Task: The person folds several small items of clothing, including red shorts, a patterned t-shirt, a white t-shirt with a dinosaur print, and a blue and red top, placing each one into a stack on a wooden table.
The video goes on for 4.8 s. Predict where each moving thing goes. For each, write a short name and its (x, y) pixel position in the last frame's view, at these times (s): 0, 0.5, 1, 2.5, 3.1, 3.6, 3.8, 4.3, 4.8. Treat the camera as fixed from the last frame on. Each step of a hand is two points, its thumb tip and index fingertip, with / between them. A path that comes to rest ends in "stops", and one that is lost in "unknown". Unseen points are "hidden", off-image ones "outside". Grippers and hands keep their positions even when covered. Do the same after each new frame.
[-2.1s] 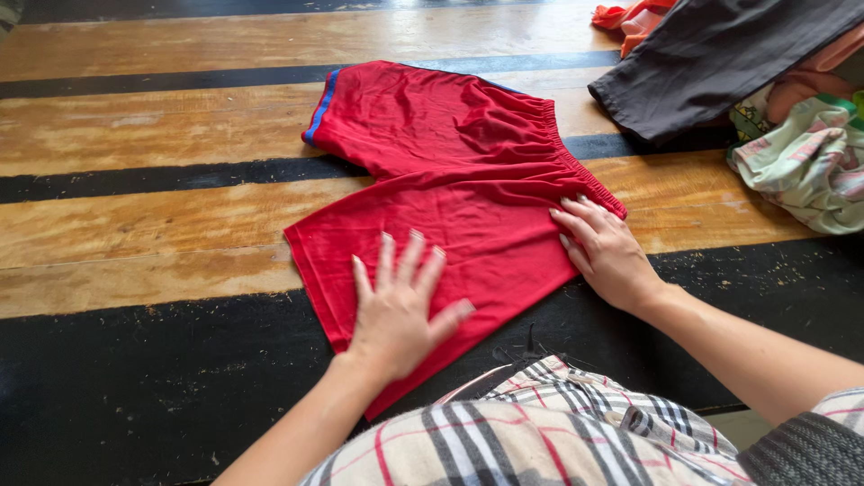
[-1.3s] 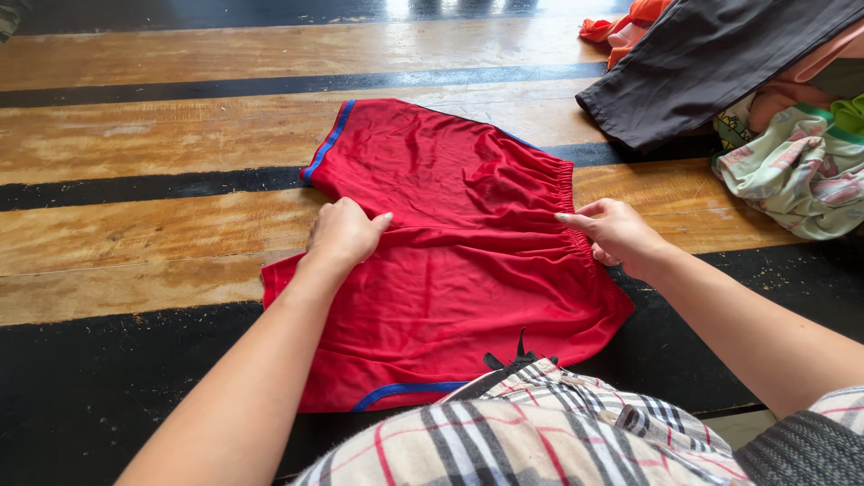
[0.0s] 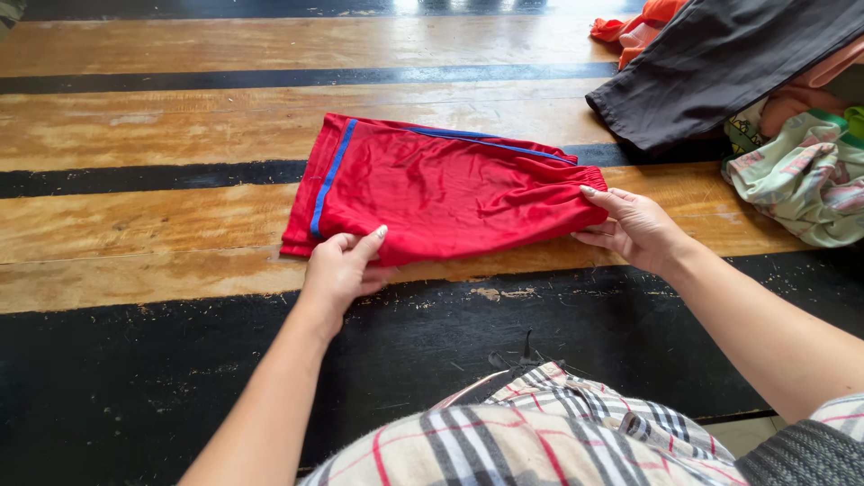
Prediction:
red shorts with blue trim: (439, 192) (460, 230) (459, 241) (471, 247) (474, 249) (474, 246) (473, 247) (474, 242) (462, 239)
left hand: (381, 231)/(380, 247) (348, 292)/(359, 296) (356, 219)/(336, 184) (369, 216)/(363, 160) (391, 223)/(396, 185) (440, 240)/(419, 194) (403, 229)/(378, 187) (487, 266)/(473, 218) (492, 344)/(507, 295)
right hand: (592, 189)/(581, 192) (611, 224)/(600, 230) (600, 204)/(620, 176) (621, 215)/(624, 199) (580, 217)/(596, 173) (518, 249)/(529, 192) (525, 247)/(536, 191) (489, 261)/(478, 214) (491, 247)/(475, 206)

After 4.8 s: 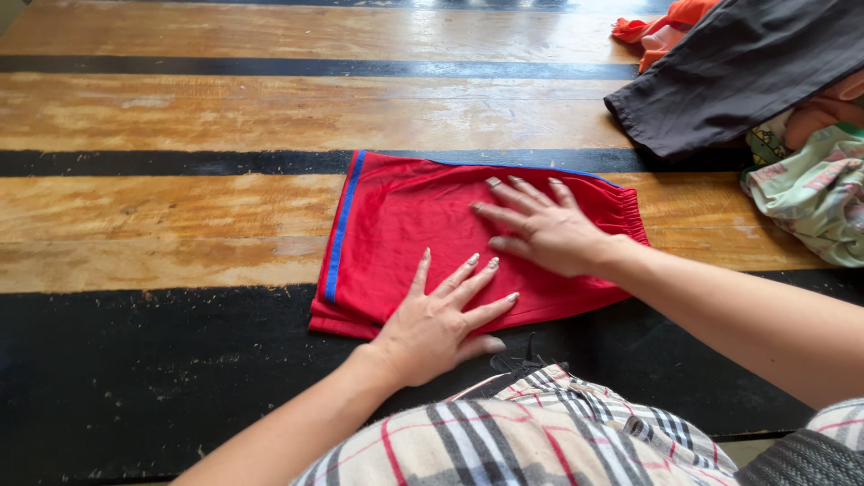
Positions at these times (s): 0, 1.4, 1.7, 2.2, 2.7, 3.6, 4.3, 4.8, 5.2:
red shorts with blue trim: (470, 240) (478, 241) (476, 238) (458, 234) (464, 233) (477, 78) (478, 236) (481, 225) (481, 224)
left hand: (499, 347)/(514, 298) (364, 178)/(349, 181) (366, 176)/(353, 154) (349, 189)/(322, 155) (386, 228)/(349, 245) (368, 93)/(362, 93) (391, 234)/(359, 190) (385, 209)/(395, 185) (441, 206)/(431, 162)
right hand: (498, 249)/(483, 207) (511, 202)/(514, 169) (510, 204)/(513, 170) (507, 211)/(511, 173) (528, 192)/(536, 192) (604, 101)/(581, 81) (567, 224)/(568, 183) (574, 234)/(557, 192) (514, 221)/(535, 162)

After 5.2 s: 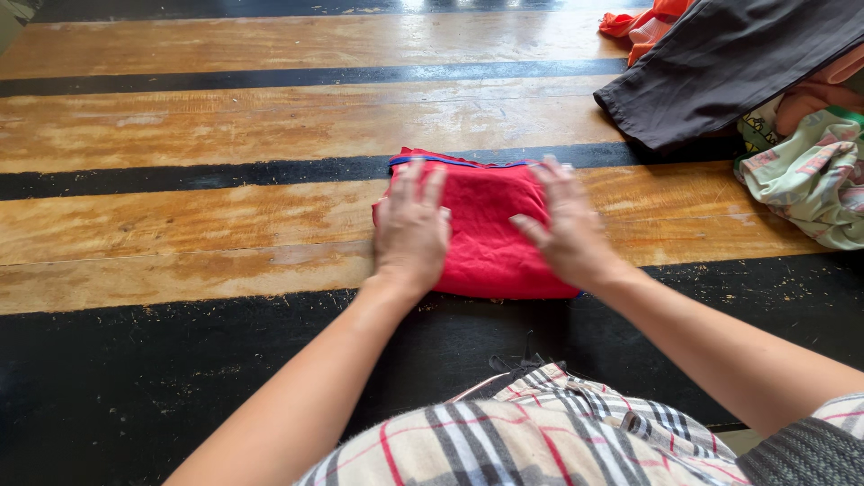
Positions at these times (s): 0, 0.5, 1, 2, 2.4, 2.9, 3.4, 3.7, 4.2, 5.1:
red shorts with blue trim: (479, 225) (476, 228) (469, 232) (495, 252) (495, 248) (510, 248) (460, 229) (469, 223) (454, 226) (278, 171)
left hand: (439, 208)/(428, 164) (483, 257)/(447, 181) (444, 317)/(408, 233) (437, 166)/(414, 146) (484, 259)/(462, 222) (537, 298)/(515, 245) (415, 248)/(438, 234) (523, 283)/(508, 263) (488, 168)/(504, 217) (102, 157)/(130, 151)
right hand: (513, 222)/(533, 162) (491, 267)/(506, 199) (512, 321)/(504, 231) (578, 176)/(586, 153) (536, 272)/(521, 238) (577, 236)/(571, 210) (565, 262)/(555, 255) (554, 227)/(560, 206) (513, 270)/(473, 221) (298, 140)/(292, 130)

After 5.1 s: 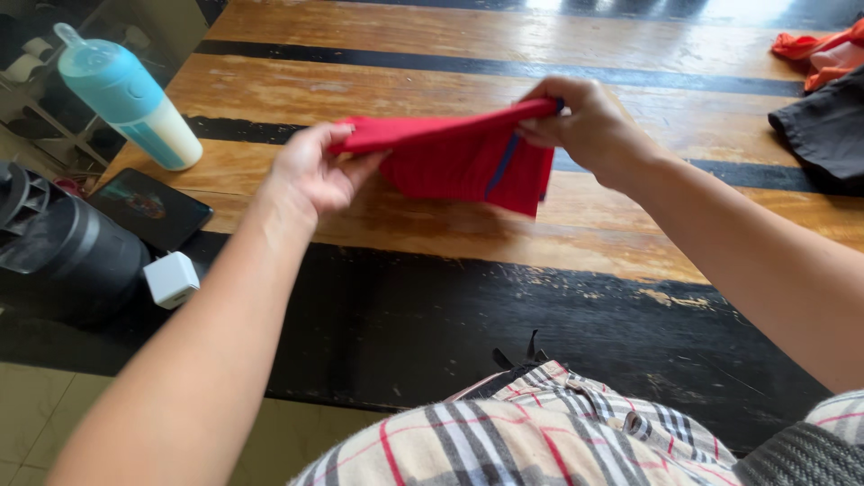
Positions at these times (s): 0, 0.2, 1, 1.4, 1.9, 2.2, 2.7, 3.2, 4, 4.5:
red shorts with blue trim: (456, 155) (397, 75) (338, 189) (326, 184) (287, 182) stops
light green car-print shirt: hidden hidden hidden hidden hidden hidden outside (847, 273) outside outside
left hand: (345, 126)/(361, 123) (281, 55)/(297, 54) (249, 202)/(233, 185) (378, 213)/(359, 166) (453, 204)/(436, 162) (585, 242)/(571, 204) (682, 254)/(668, 213) (707, 253)/(679, 237) (722, 170)/(685, 168) (641, 64)/(640, 63)
right hand: (521, 127)/(516, 118) (479, 73)/(468, 55) (436, 218)/(392, 208) (450, 230)/(423, 204) (549, 236)/(527, 208) (688, 252)/(672, 222) outside (774, 272)/(740, 250) outside/(853, 196) outside

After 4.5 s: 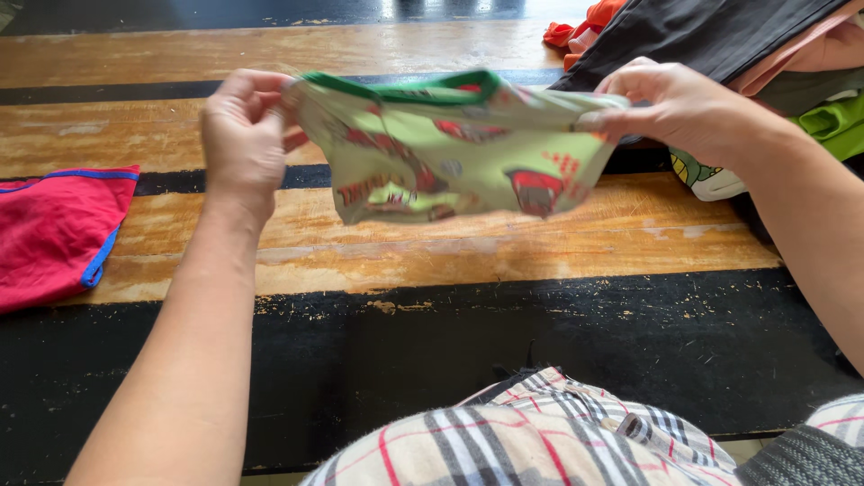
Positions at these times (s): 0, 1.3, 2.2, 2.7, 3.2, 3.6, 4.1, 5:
light green car-print shirt: (445, 146) (557, 289) (509, 256) (495, 308) (499, 175) (491, 275) (486, 193) (497, 251)
left hand: (297, 86)/(299, 85) (523, 303)/(500, 291) (442, 235)/(442, 228) (437, 284)/(416, 246) (310, 159)/(310, 162) (345, 307)/(349, 304) (348, 152)/(347, 145) (417, 211)/(415, 200)
right hand: (592, 134)/(594, 123) (615, 255)/(642, 225) (601, 214)/(588, 211) (550, 281)/(538, 264) (682, 147)/(678, 139) (655, 263)/(646, 252) (633, 180)/(635, 173) (583, 223)/(579, 207)

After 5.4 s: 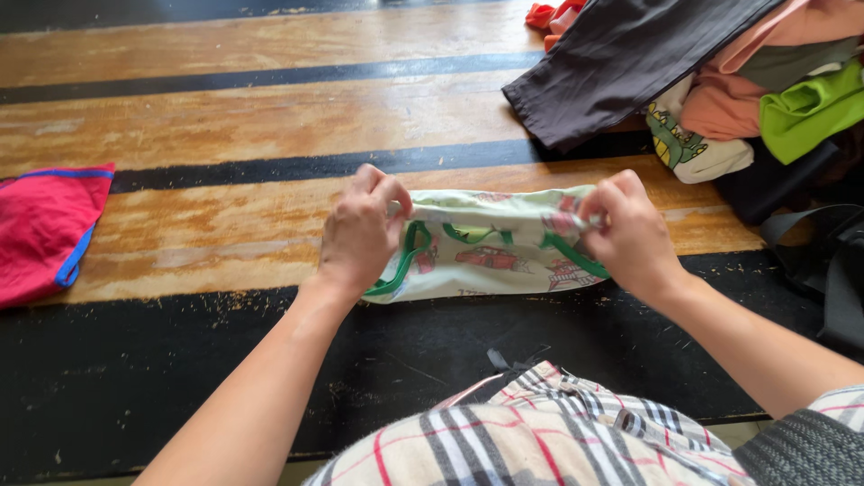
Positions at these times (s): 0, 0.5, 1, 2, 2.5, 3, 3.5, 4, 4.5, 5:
light green car-print shirt: (486, 246) (486, 244) (494, 258) (529, 192) (540, 148) (536, 78) (512, 214) (499, 241) (468, 249) (259, 235)
left hand: (406, 209)/(400, 205) (429, 255)/(437, 238) (406, 286)/(418, 272) (391, 242)/(372, 159) (384, 203)/(385, 80) (367, 141)/outside (384, 276)/(376, 183) (395, 312)/(379, 227) (452, 260)/(421, 213) (199, 232)/(187, 207)
right hand: (585, 225)/(587, 214) (574, 267)/(567, 251) (587, 241)/(605, 186) (679, 111)/(644, 119) (681, 182)/(667, 83) (677, 116)/outside (615, 249)/(602, 158) (590, 287)/(582, 199) (474, 304)/(440, 248) (303, 255)/(291, 241)

